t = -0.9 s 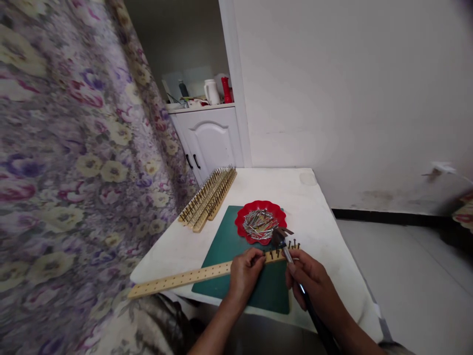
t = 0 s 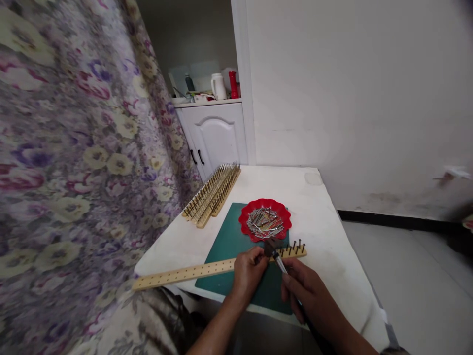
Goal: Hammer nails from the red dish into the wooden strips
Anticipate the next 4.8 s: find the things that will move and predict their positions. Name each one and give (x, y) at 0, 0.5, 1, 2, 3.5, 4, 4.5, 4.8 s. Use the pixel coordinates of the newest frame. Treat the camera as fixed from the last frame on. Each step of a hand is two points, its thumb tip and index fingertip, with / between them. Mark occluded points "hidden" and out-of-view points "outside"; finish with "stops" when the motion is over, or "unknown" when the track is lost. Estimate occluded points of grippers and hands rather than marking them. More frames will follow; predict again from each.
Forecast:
claw hammer with black handle: (293, 292) (310, 276) (321, 269) (319, 269) (299, 284) (281, 285) (282, 286) (286, 285)
left hand: (266, 257)/(268, 263) (263, 257)/(266, 260) (272, 229)/(274, 231) (272, 224)/(273, 224) (260, 252)/(261, 256) stops
right hand: (282, 272)/(276, 270) (300, 256)/(294, 252) (312, 246)/(305, 243) (310, 248)/(302, 245) (288, 264)/(283, 259) (271, 266)/(267, 263) (269, 269)/(265, 265) (276, 266)/(271, 261)

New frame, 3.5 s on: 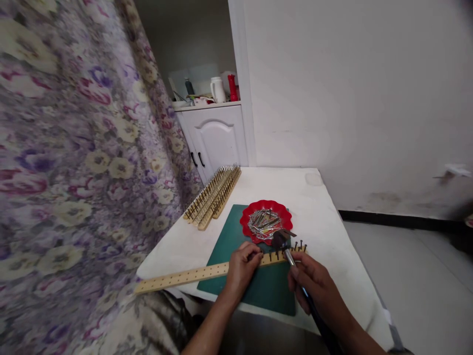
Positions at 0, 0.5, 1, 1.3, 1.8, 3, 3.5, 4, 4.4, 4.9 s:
claw hammer with black handle: (302, 285) (283, 286) (284, 287) (289, 286) (327, 273) (329, 264) (325, 265) (323, 270) (321, 278) (323, 283)
wooden strip with holes, partly nailed: (225, 268) (224, 269) (224, 269) (224, 269) (225, 269) (242, 264) stops
metal nail: (262, 252) (256, 254) (256, 254) (258, 255) (274, 253) (274, 253) (274, 253) (274, 253) hidden hidden
metal nail: hidden hidden hidden hidden hidden hidden hidden (259, 215) (270, 256) (276, 258)
left hand: (261, 254)/(263, 258) (260, 255)/(261, 261) (259, 255)/(260, 262) (260, 255)/(262, 259) (250, 269)/(252, 260) (271, 220)/(273, 220) (273, 221)/(273, 223) (258, 218)/(260, 220) (269, 256)/(269, 258) (273, 259)/(276, 263)
right hand: (290, 265)/(285, 260) (273, 267)/(269, 264) (271, 270)/(267, 266) (278, 267)/(273, 263) (317, 247)/(311, 242) (322, 244)/(312, 239) (318, 245)/(309, 238) (315, 247)/(306, 241) (311, 255)/(302, 247) (312, 259)/(304, 252)

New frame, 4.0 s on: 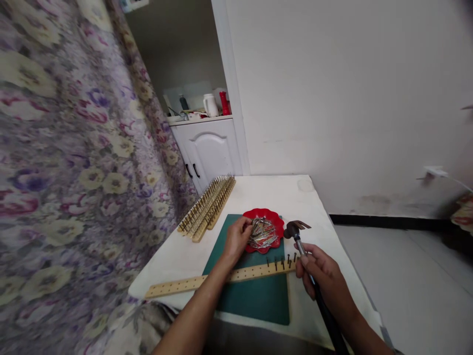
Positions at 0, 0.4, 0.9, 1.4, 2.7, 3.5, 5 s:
claw hammer with black handle: (310, 276) (309, 284) (311, 289) (298, 302) (307, 281) (303, 285) (281, 302)
metal nail: (251, 225) (261, 265) (268, 267) (269, 269) (268, 267) (268, 267) hidden
metal nail: hidden hidden hidden hidden hidden (251, 228) (258, 265)
left hand: (251, 228)/(253, 229) (262, 265)/(262, 267) (267, 268)/(269, 272) (267, 269)/(269, 275) (265, 229)/(268, 231) (252, 232)/(254, 233) (258, 266)/(259, 273)
right hand: (302, 253)/(294, 248) (298, 262)/(291, 254) (300, 265)/(293, 259) (283, 281)/(278, 278) (297, 261)/(291, 258) (295, 261)/(288, 258) (267, 280)/(264, 277)

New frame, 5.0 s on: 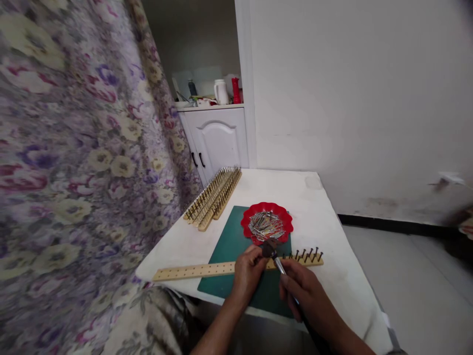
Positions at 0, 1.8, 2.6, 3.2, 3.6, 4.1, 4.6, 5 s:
claw hammer with black handle: (293, 295) (318, 272) (315, 283) (302, 297) (296, 300) (296, 296) (311, 280) (312, 282)
right hand: (280, 273)/(274, 269) (310, 251)/(303, 250) (306, 260)/(299, 255) (289, 276)/(282, 270) (283, 281)/(278, 277) (285, 278)/(281, 275) (301, 259)/(296, 256) (300, 259)/(295, 258)

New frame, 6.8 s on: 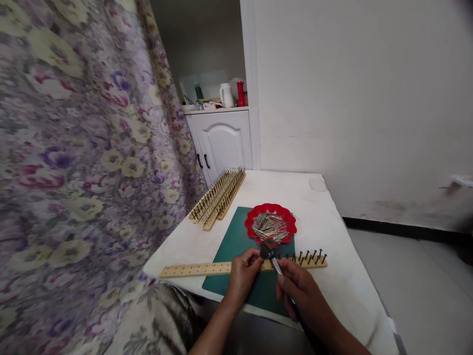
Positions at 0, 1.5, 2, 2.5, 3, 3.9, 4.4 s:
claw hammer with black handle: (290, 297) (313, 276) (313, 276) (316, 282) (317, 287) (295, 302) (289, 302)
metal nail: hidden hidden hidden (262, 223) (243, 260) (263, 263) (264, 264)
left hand: (264, 258)/(264, 260) (272, 213)/(274, 215) (265, 219)/(267, 220) (260, 228)/(265, 225) (246, 258)/(245, 261) (262, 264)/(265, 270) (262, 264)/(263, 272)
right hand: (277, 272)/(272, 269) (303, 255)/(298, 254) (304, 256)/(298, 254) (304, 259)/(299, 258) (307, 260)/(299, 256) (280, 277)/(275, 273) (274, 278)/(269, 274)

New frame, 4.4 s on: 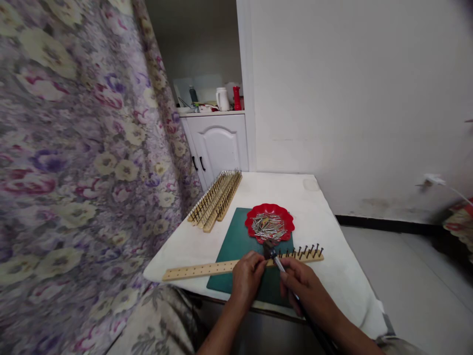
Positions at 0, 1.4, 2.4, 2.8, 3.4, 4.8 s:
claw hammer with black handle: (293, 291) (295, 299) (317, 261) (319, 259) (317, 260) (311, 271)
wooden strip with holes, partly nailed: (244, 265) (252, 262) (257, 259) stops
right hand: (278, 270)/(273, 267) (282, 286)/(276, 283) (309, 242)/(304, 244) (311, 241)/(306, 244) (308, 241)/(304, 245) (301, 248)/(298, 250)

